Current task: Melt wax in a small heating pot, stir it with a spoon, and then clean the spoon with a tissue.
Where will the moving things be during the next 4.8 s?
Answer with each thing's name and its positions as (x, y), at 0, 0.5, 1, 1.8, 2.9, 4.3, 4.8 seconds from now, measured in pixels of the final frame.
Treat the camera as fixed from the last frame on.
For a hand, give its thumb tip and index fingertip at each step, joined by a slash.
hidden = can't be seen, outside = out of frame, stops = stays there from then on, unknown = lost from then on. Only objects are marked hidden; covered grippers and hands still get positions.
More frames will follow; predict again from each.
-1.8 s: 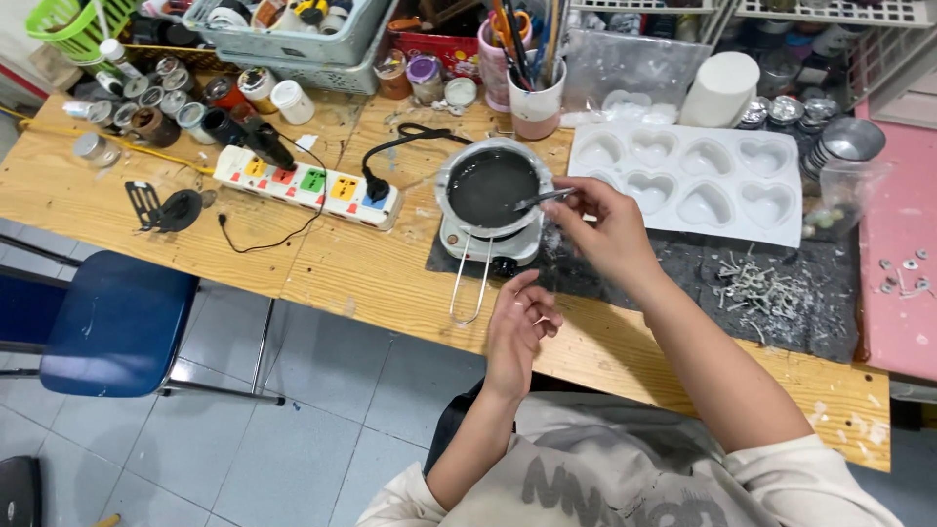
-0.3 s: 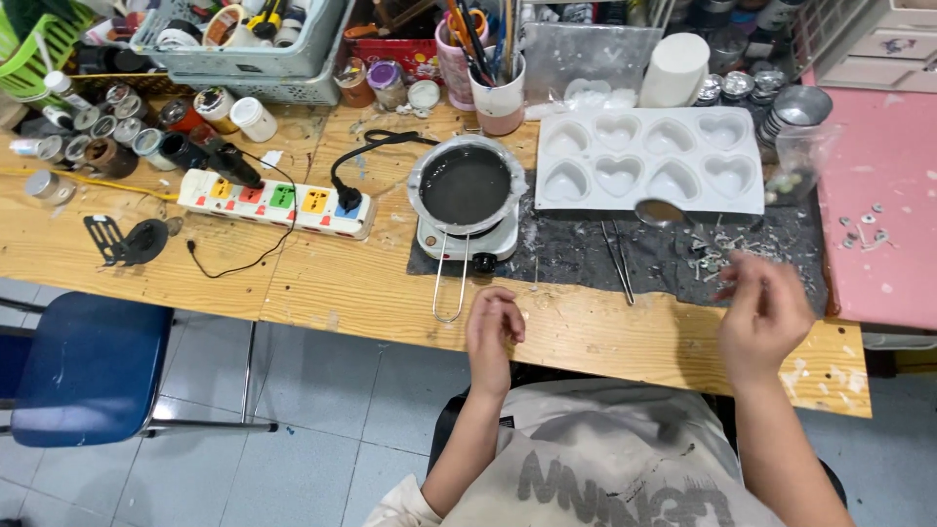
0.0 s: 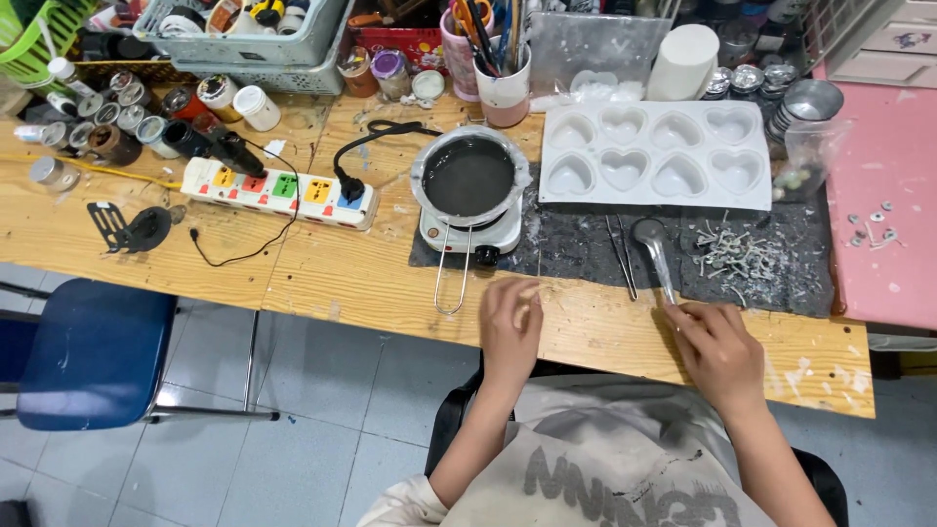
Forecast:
metal spoon: (656, 255) (657, 274) stops
white tissue roll: (682, 64) (682, 64) (682, 64) (682, 64) (669, 54) (703, 186) (811, 168)
white tissue sheet: hidden hidden hidden hidden hidden (625, 167) (672, 196)
left hand: (536, 298)/(535, 284) (484, 291)/(476, 260) (482, 289)/(473, 265) (488, 295)/(473, 263) (667, 199)/(668, 175) (603, 146)/(621, 142) (670, 175)/(654, 171)
right hand: (672, 324)/(668, 304) (512, 312)/(504, 271) (505, 311)/(489, 271) (506, 315)/(485, 280) (646, 69)/(697, 15) (705, 186)/(715, 147) (887, 137)/(789, 120)

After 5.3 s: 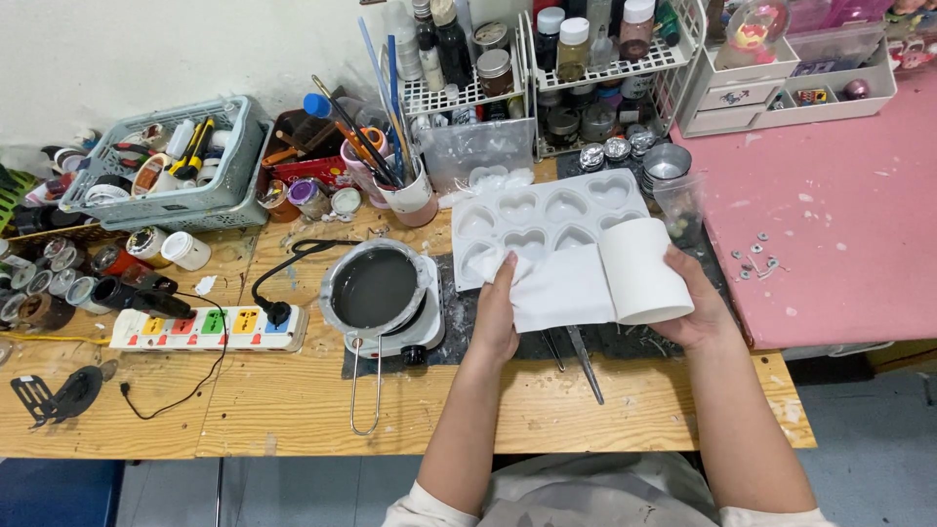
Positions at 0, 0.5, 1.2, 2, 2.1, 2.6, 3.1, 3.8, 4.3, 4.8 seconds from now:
white tissue roll: (644, 271) (639, 273) (641, 284) (741, 179) (744, 179) (752, 201) stops
white tissue sheet: (549, 285) (552, 281) (543, 287) (562, 297) (562, 293) (597, 268) (568, 284) (633, 273) (645, 272) (605, 252)
metal tweezers: (553, 350) (553, 350) (553, 350) (553, 350) (553, 350) (553, 350) (553, 350) (553, 350) (549, 323) (569, 241)
left hand: (512, 258)/(528, 259) (536, 270)/(538, 264) (547, 275)/(543, 286) (563, 280)/(557, 270) (554, 277)/(549, 270) (565, 283)/(561, 276) (552, 280)/(558, 272) (547, 323)/(541, 334) (557, 345)/(538, 348) (560, 275)/(554, 270)
right hand: (673, 248)/(632, 241) (658, 257)/(630, 250) (639, 281)/(636, 225) (704, 190)/(784, 155) (706, 190)/(790, 150) (615, 288)/(617, 262) (575, 317)/(586, 282) (686, 277)/(682, 253) (693, 278)/(688, 253) (630, 253)/(605, 241)

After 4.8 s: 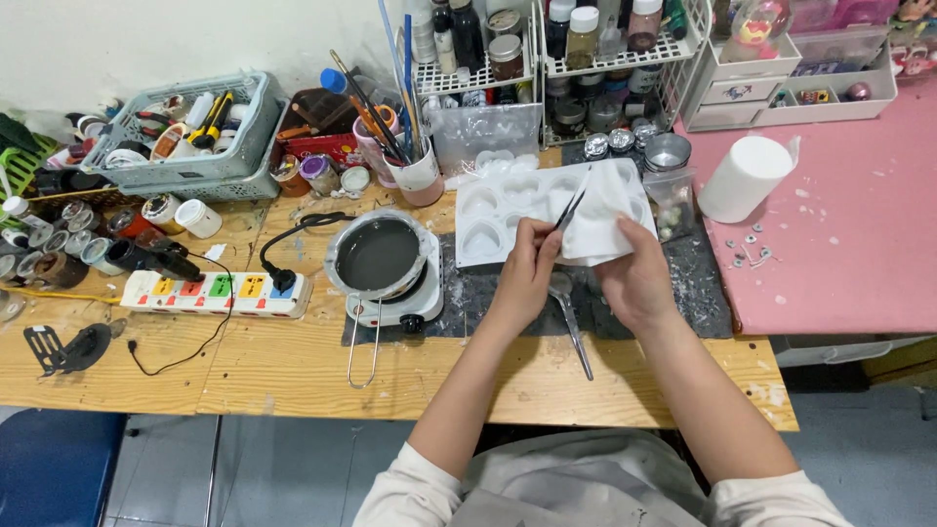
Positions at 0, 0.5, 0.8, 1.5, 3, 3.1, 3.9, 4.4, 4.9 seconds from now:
white tissue sheet: (600, 217) (574, 246) (589, 241) (609, 237) (609, 234) (593, 239) (559, 265) (603, 235) (730, 209)
metal tweezers: (568, 211) (588, 213) (593, 215) (576, 263) (569, 232) (572, 228) (582, 225) (578, 274) (597, 257)
left hand: (558, 238)/(553, 235) (568, 275)/(552, 254) (573, 270)/(560, 255) (582, 268)/(570, 259) (555, 261)/(557, 271) (556, 262)/(556, 268) (554, 273)/(565, 272) (564, 262)/(579, 289) (567, 279)/(572, 307)
right hand: (624, 217)/(601, 207) (581, 253)/(583, 239) (592, 244)/(594, 234) (611, 238)/(608, 229) (616, 234)/(612, 213) (592, 246)/(588, 225) (565, 266)/(562, 253) (599, 244)/(590, 241) (737, 203)/(721, 187)

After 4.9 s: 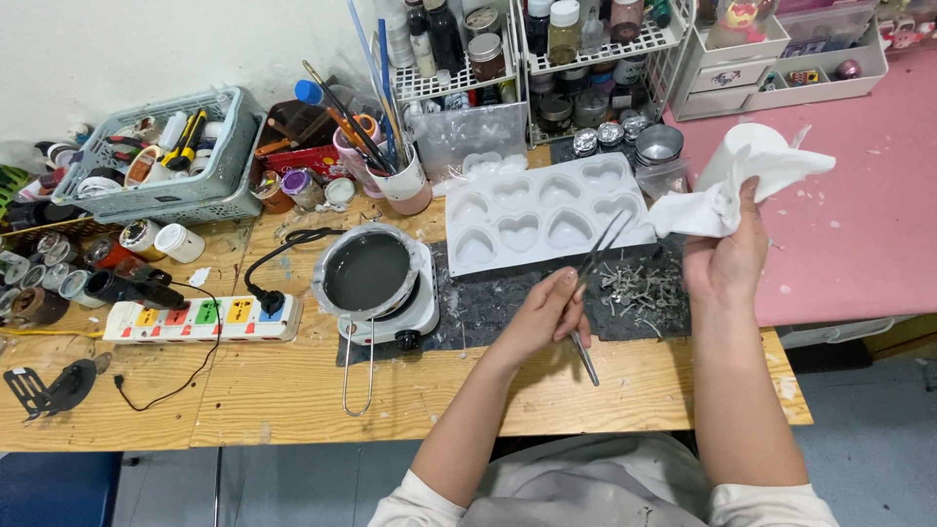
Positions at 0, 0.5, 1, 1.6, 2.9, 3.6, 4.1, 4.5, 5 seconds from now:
white tissue sheet: (732, 190) (583, 247) (596, 232) (687, 186) (545, 285) (551, 275) (562, 275) (571, 275) (585, 273)
metal tweezers: (599, 247) (591, 216) (593, 209) (611, 254) (534, 263) (544, 247) (556, 245) (572, 251) (585, 268)
left hand: (570, 272)/(577, 301) (560, 262)/(572, 281) (562, 259)/(576, 283) (588, 277)/(592, 305) (537, 299)/(527, 297) (553, 297)/(533, 282) (565, 291)/(551, 286) (576, 298)/(567, 301) (586, 307)/(576, 317)
right hand: (739, 184)/(721, 168) (579, 257)/(587, 226) (586, 243)/(592, 226) (669, 190)/(672, 178) (545, 272)/(545, 261) (548, 259)/(547, 265) (566, 254)/(560, 258) (578, 255)/(573, 255) (590, 249)/(583, 249)

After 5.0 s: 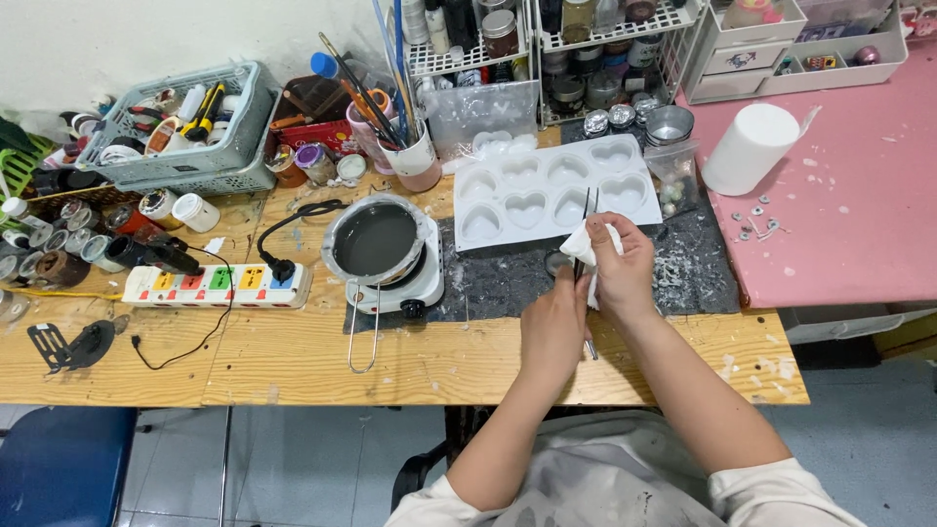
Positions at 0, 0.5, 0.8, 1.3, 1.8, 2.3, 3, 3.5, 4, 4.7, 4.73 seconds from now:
metal spoon: (589, 341) (589, 341) (589, 341) (568, 292) (549, 244) (526, 238) (541, 231) (525, 206) (525, 202) (561, 197) (561, 197)
white tissue sheet: (589, 246) (630, 217) (625, 222) (624, 198) (627, 181) (566, 235) (579, 237) (544, 236) (545, 231) (564, 230) (565, 230)
metal tweezers: (587, 220) (558, 302) (507, 299) (495, 294) stops
left hand: (588, 277)/(578, 288) (571, 313)/(569, 330) (526, 303)/(506, 313) (579, 287)/(558, 287) (551, 259)/(548, 250) (539, 253)/(527, 233) (540, 274)/(548, 292) (540, 262)/(553, 293) (547, 263)/(560, 292) (566, 260)/(573, 295) (568, 260)/(575, 295)
right hand: (594, 221)/(588, 223) (668, 183)/(654, 186) (651, 180)/(652, 185) (651, 190)/(654, 174) (646, 183)/(665, 173) (567, 234)/(576, 211) (571, 230)/(589, 208) (557, 243)/(558, 236) (554, 240)/(565, 225) (569, 231)/(569, 247) (570, 228)/(574, 250)

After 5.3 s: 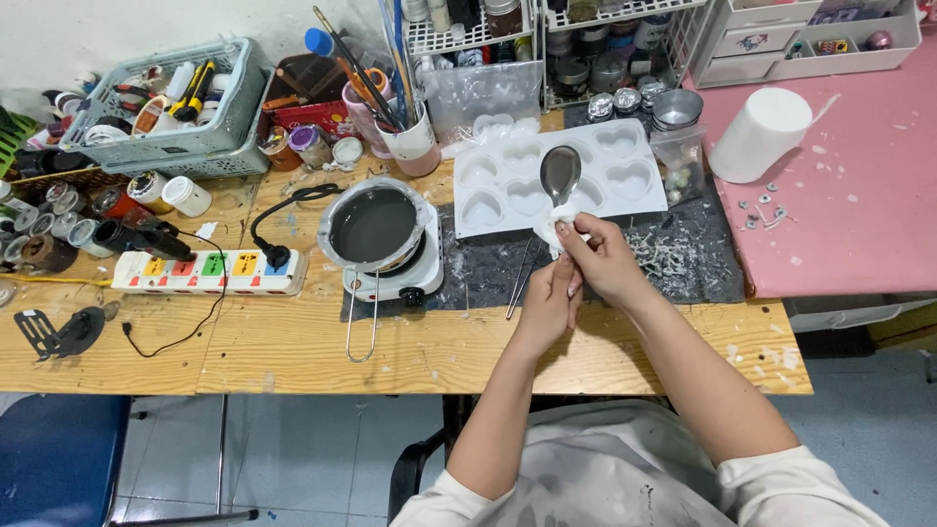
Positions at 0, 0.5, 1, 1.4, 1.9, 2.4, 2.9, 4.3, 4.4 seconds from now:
metal spoon: (559, 195) (578, 188) (574, 188) (574, 181) (580, 185) (570, 190) (547, 194) (552, 182) (553, 180)
white tissue sheet: (556, 228) (569, 225) (563, 234) (561, 233) (566, 229) (560, 238) (562, 251) (547, 227) (548, 224)
left hand: (566, 258)/(573, 291) (572, 263)/(583, 289) (559, 264)/(576, 287) (564, 267)/(573, 290) (561, 269)/(573, 290) (562, 265)/(578, 283) (545, 230)/(550, 220) (545, 240)/(546, 226) (543, 241)/(543, 227)
right hand: (561, 231)/(555, 241) (570, 225)/(561, 227) (567, 236)/(558, 238) (571, 227)/(560, 226) (569, 228)/(558, 224) (565, 244)/(553, 248) (566, 245)/(549, 234) (562, 230)/(562, 226) (569, 223)/(565, 210)

